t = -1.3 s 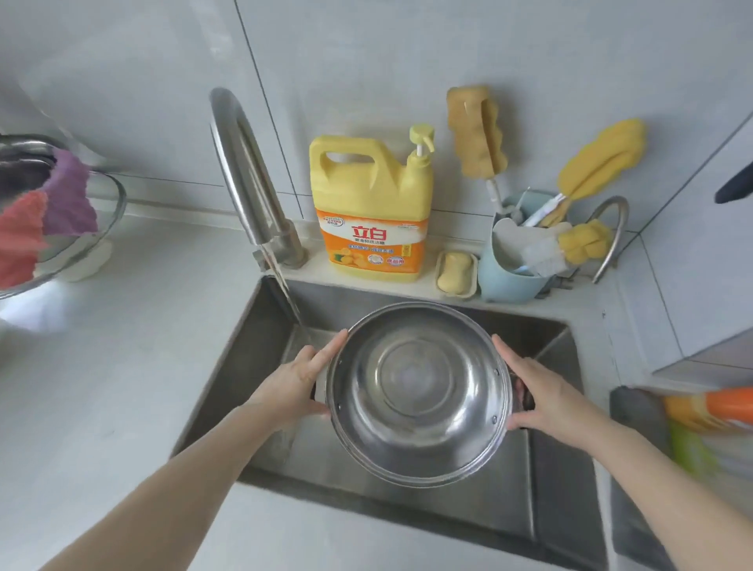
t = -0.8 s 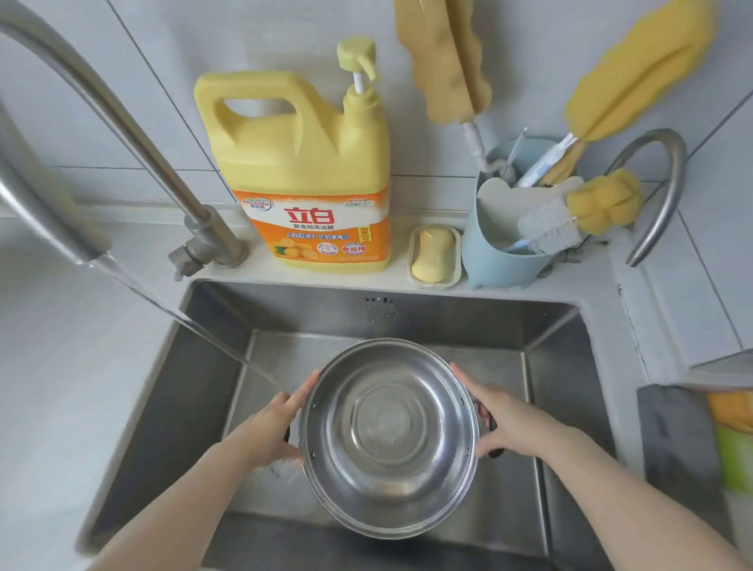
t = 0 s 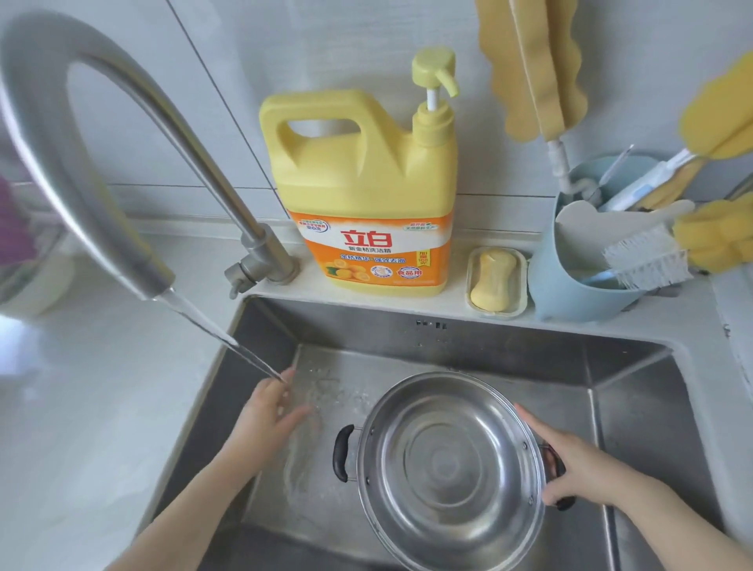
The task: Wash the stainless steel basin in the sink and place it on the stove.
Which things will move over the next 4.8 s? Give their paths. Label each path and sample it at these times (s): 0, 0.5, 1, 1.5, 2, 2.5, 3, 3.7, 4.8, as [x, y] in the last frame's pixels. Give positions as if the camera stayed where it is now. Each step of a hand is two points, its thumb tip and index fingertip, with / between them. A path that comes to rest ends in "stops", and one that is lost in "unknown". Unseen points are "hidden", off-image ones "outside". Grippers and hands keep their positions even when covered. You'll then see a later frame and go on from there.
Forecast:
stainless steel basin with black handles: [451, 473] [448, 474] [444, 474] [438, 485] [422, 471] hidden hidden hidden hidden
left hand: [310, 406]/[296, 365] [273, 280]/[272, 269] [351, 500]/[356, 402] [352, 508]/[363, 403] [312, 519]/[291, 383] unknown
right hand: [549, 504]/[510, 406] [549, 506]/[510, 408] [534, 505]/[518, 405] [523, 543]/[516, 416] [557, 555]/[557, 396] unknown

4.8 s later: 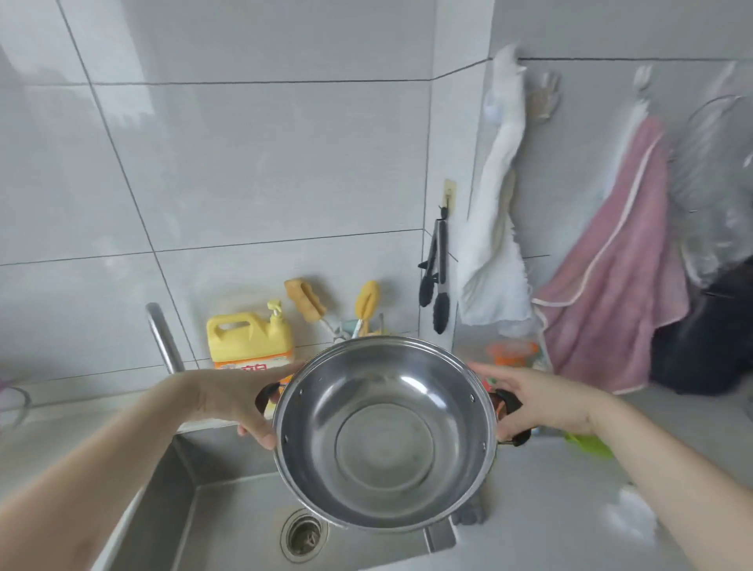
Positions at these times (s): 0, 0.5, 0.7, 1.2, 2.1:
stainless steel basin with black handles: [386, 433] outside hidden hidden hidden
left hand: [284, 453]/[314, 370] outside outside unknown
right hand: [495, 445]/[451, 376] outside unknown

